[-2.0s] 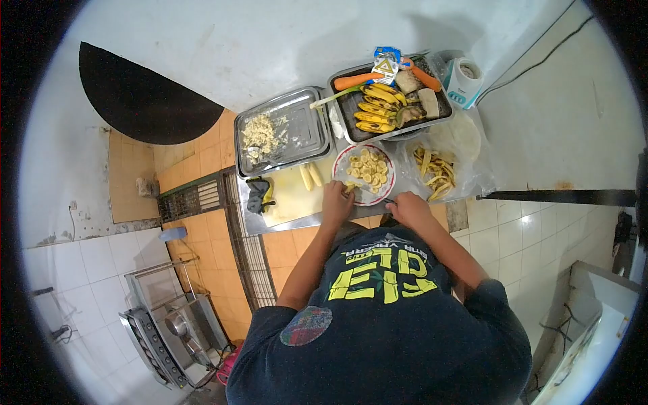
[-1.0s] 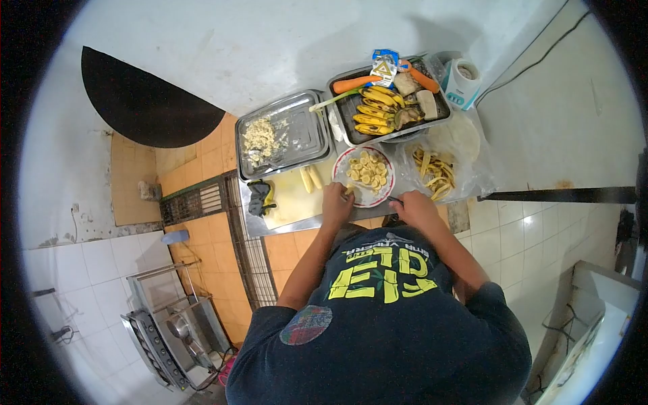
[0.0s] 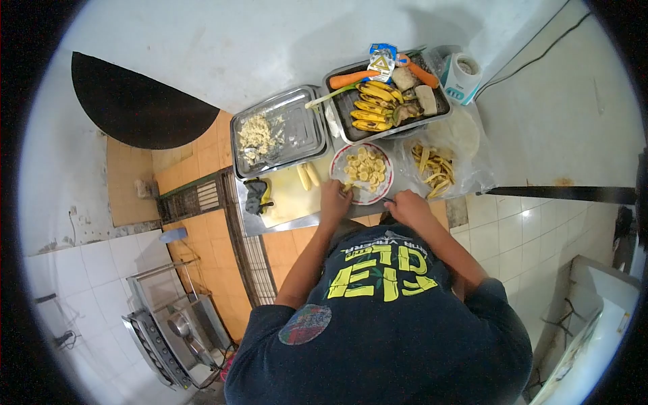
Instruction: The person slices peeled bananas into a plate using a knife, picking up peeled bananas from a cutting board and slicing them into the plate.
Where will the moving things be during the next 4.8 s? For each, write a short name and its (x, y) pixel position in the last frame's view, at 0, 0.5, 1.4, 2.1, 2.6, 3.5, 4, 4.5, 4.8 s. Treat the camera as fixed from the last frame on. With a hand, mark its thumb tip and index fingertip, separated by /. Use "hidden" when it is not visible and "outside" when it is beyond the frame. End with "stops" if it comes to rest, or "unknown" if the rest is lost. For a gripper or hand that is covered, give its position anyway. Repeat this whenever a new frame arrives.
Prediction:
black-handled kitchen knife: (378, 196) (388, 191) (382, 196) (383, 195) (381, 195) (379, 196) (376, 192) (383, 188) (391, 185)
left hand: (350, 193)/(342, 188) (350, 192)/(343, 188) (349, 191)/(344, 189) (350, 187)/(346, 184) (350, 187)/(346, 185) (351, 188)/(346, 184) (351, 187)/(345, 183) (347, 180)/(343, 175) (358, 195)/(365, 176)
right hand: (386, 206)/(397, 206) (395, 200)/(407, 202) (390, 206)/(400, 208) (391, 205)/(402, 206) (388, 203)/(400, 203) (388, 206)/(399, 208) (386, 202)/(396, 203) (393, 202)/(401, 199) (402, 202)/(410, 188)

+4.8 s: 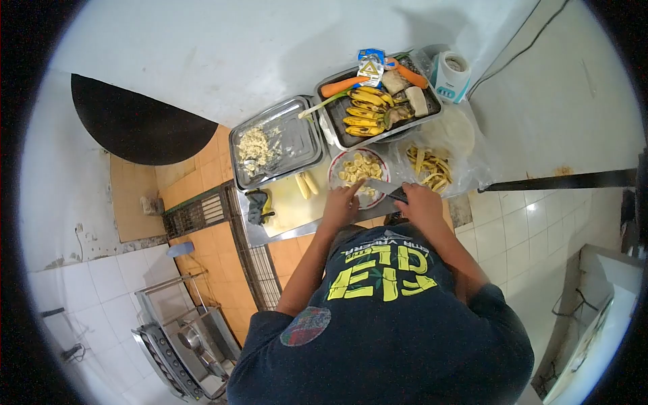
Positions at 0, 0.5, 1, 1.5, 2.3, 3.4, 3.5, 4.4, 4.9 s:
black-handled kitchen knife: (387, 188) (394, 187) (394, 188) (390, 179) (381, 197) (376, 198) stops
left hand: (356, 200)/(361, 181) (358, 198)/(367, 174) (356, 199)/(363, 176) (343, 191)/(337, 168) (350, 194)/(345, 189) stops
right hand: (398, 204)/(406, 190) (405, 204)/(415, 192) (407, 205)/(416, 190) (404, 199)/(416, 193) (393, 208)/(402, 206) (387, 210)/(397, 210) stops

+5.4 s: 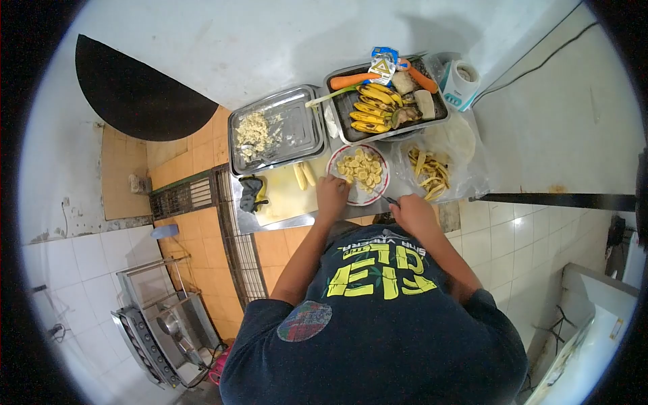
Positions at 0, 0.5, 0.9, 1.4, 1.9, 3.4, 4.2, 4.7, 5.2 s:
black-handled kitchen knife: (380, 195) (376, 196) (375, 196) (373, 193) (380, 193) (375, 196) (388, 190) (395, 187) (368, 196)
left hand: (347, 187)/(344, 184) (347, 187)/(344, 184) (346, 187)/(344, 184) (347, 187)/(343, 185) (346, 186)/(344, 183) (350, 186)/(344, 184) (356, 196)/(365, 179) (341, 189)/(342, 170) (317, 190)/(317, 176)
right hand: (391, 208)/(403, 209) (387, 208)/(397, 210) (385, 208)/(396, 209) (384, 207)/(395, 206) (389, 205)/(400, 207) (384, 208)/(396, 207) (401, 209)/(409, 198) (412, 205)/(421, 195) (380, 213)/(390, 208)

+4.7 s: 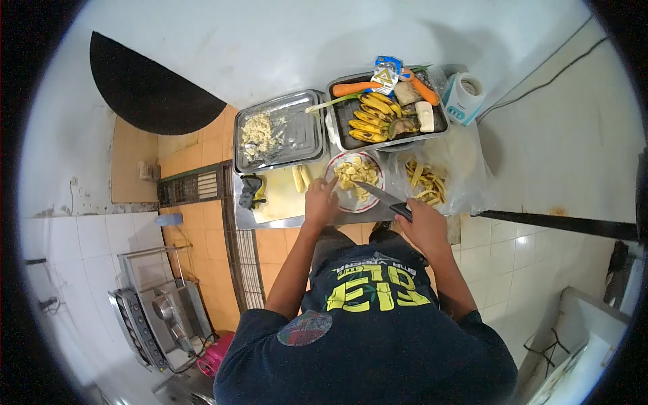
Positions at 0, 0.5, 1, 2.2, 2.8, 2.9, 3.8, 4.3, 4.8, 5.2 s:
black-handled kitchen knife: (385, 197) (358, 204) (344, 209) (373, 202) (363, 211) (364, 207) (379, 202) (379, 214) (360, 209) (361, 212)
whole peeled banana: (298, 179) (298, 179) (294, 174) (295, 189) (296, 191) (298, 191) (323, 196) (328, 191) stops
left hand: (335, 195)/(337, 177) (312, 194)/(312, 180) (298, 181)/(289, 167) (290, 201)/(291, 183) (295, 202)/(292, 189) (295, 203)/(293, 190) (324, 203)/(324, 193) (328, 202)/(326, 189) (330, 202)/(327, 195) (330, 202)/(328, 194)
right hand: (400, 217)/(411, 208) (368, 222)/(380, 218) (348, 226)/(363, 225) (379, 219)/(391, 217) (366, 223)/(378, 220) (368, 220)/(381, 217) (389, 209)/(384, 218) (392, 225)/(389, 233) (369, 228)/(377, 222) (369, 229)/(376, 219)

